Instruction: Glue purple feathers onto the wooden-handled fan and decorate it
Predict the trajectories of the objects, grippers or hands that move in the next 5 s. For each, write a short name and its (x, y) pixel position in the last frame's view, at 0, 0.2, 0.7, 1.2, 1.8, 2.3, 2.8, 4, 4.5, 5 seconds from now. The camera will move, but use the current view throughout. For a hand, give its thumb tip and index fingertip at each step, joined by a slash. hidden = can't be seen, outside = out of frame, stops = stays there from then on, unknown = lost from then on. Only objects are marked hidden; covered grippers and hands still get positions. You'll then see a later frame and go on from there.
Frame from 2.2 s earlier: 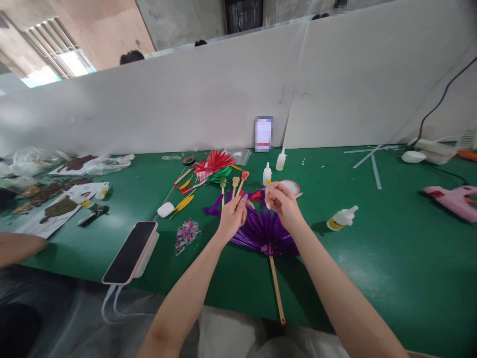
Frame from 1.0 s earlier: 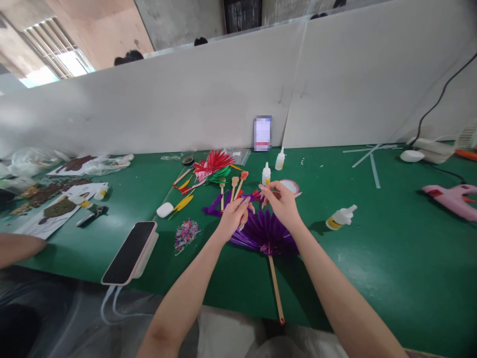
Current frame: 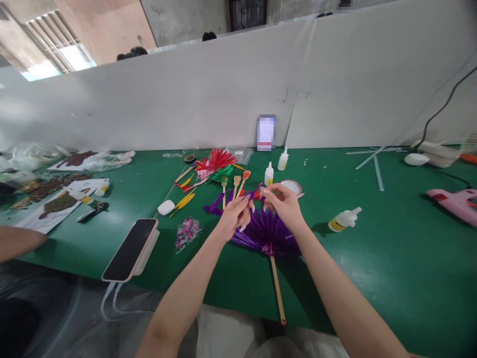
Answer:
small purple feather strip: (251, 196) (255, 197) (256, 198) (251, 199) (259, 199) stops
left hand: (250, 198)/(252, 208) (253, 200)/(255, 210) (253, 201)/(255, 212) (246, 200)/(245, 213) (256, 202)/(257, 209) (260, 204)/(259, 209) stops
right hand: (262, 191)/(265, 194) (263, 190)/(263, 191) (263, 193)/(264, 198) (266, 191)/(264, 193) (265, 190)/(263, 192) (270, 185)/(267, 193) (261, 190)/(268, 195) (270, 184)/(269, 197) stops

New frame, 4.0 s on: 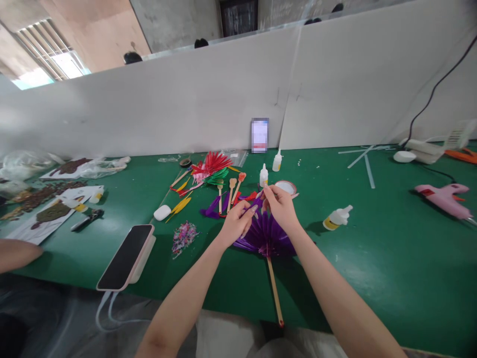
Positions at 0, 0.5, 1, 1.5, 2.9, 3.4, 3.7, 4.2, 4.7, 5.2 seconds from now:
small purple feather strip: (259, 201) (257, 201) (257, 202) (257, 202) (257, 201) (255, 200) (252, 202) (251, 201) (252, 202) (247, 204)
left hand: (257, 208)/(251, 215) (255, 208)/(250, 214) (255, 208)/(250, 215) (255, 208)/(249, 216) (254, 208)/(248, 215) (251, 206)/(245, 212) (251, 206)/(244, 213) (248, 203)/(242, 211) (249, 203)/(243, 211) (241, 204)/(241, 209)
right hand: (263, 186)/(263, 198) (261, 186)/(259, 196) (262, 186)/(261, 201) (263, 188)/(259, 193) (268, 183)/(260, 194) (262, 190)/(261, 193) (258, 195)/(260, 193) (260, 190)/(259, 195) (263, 188)/(260, 191) (257, 201)/(258, 204)

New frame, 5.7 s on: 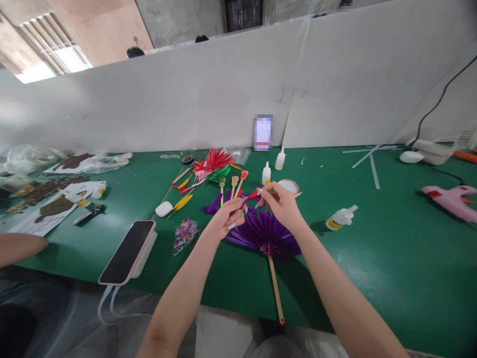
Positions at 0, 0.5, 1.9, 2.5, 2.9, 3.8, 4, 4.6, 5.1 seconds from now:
left hand: (245, 201)/(246, 210) (248, 201)/(248, 208) (255, 203)/(251, 210) (255, 204)/(256, 210) (253, 202)/(254, 207) (251, 201)/(252, 205) (253, 202)/(253, 207) (257, 207)/(255, 213) (259, 208)/(256, 215)
right hand: (260, 192)/(262, 196) (265, 185)/(265, 189) (263, 187)/(263, 195) (261, 190)/(262, 200) (262, 189)/(262, 200) (267, 187)/(264, 197) (262, 189)/(260, 200) (257, 196)/(265, 203) (261, 189)/(268, 206)

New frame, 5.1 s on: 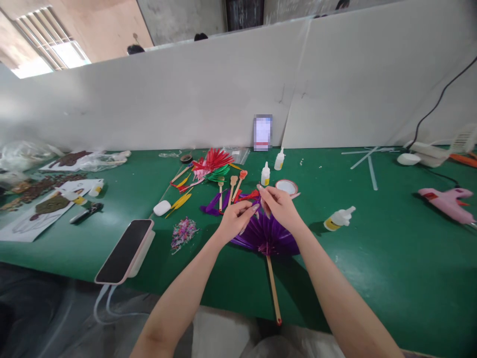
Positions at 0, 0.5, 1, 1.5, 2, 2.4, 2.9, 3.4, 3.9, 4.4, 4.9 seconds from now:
right hand: (260, 189)/(267, 206) (251, 198)/(263, 210) (253, 196)/(265, 209) (254, 198)/(266, 209) (259, 189)/(266, 208) (259, 189)/(265, 204) (257, 198)/(261, 205) (257, 196)/(264, 205) (259, 189)/(265, 204) (255, 194)/(265, 207) (262, 187)/(269, 202)

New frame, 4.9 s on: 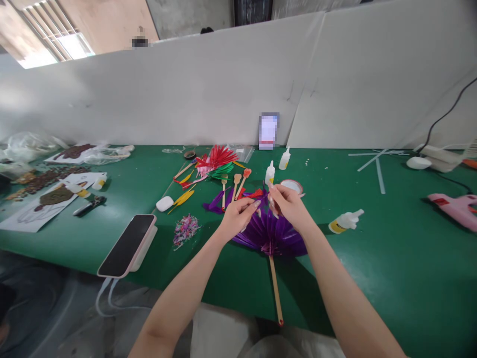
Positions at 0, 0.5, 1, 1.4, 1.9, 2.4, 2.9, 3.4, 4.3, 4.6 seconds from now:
left hand: (261, 204)/(258, 212) (261, 206)/(259, 213) (261, 205)/(258, 211) (261, 206)/(258, 213) (261, 206)/(259, 213) (260, 205)/(258, 212) (254, 207)/(257, 207) (255, 205)/(255, 209) (259, 205)/(258, 211) (252, 198)/(252, 207)
right hand: (269, 186)/(274, 202) (263, 189)/(270, 206) (263, 190)/(271, 206) (260, 197)/(269, 208) (263, 194)/(273, 208) (263, 194)/(273, 208) (261, 190)/(268, 206) (280, 181)/(281, 200) (266, 195)/(266, 196) (260, 205)/(261, 203)

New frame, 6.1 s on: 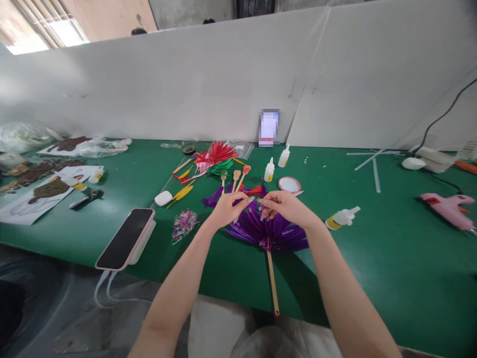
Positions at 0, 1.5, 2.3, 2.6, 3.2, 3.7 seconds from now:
right hand: (258, 201)/(262, 210) (257, 207)/(259, 211) (256, 210)/(262, 213) (256, 211)/(261, 214) (259, 205)/(262, 214) (258, 206)/(261, 213)

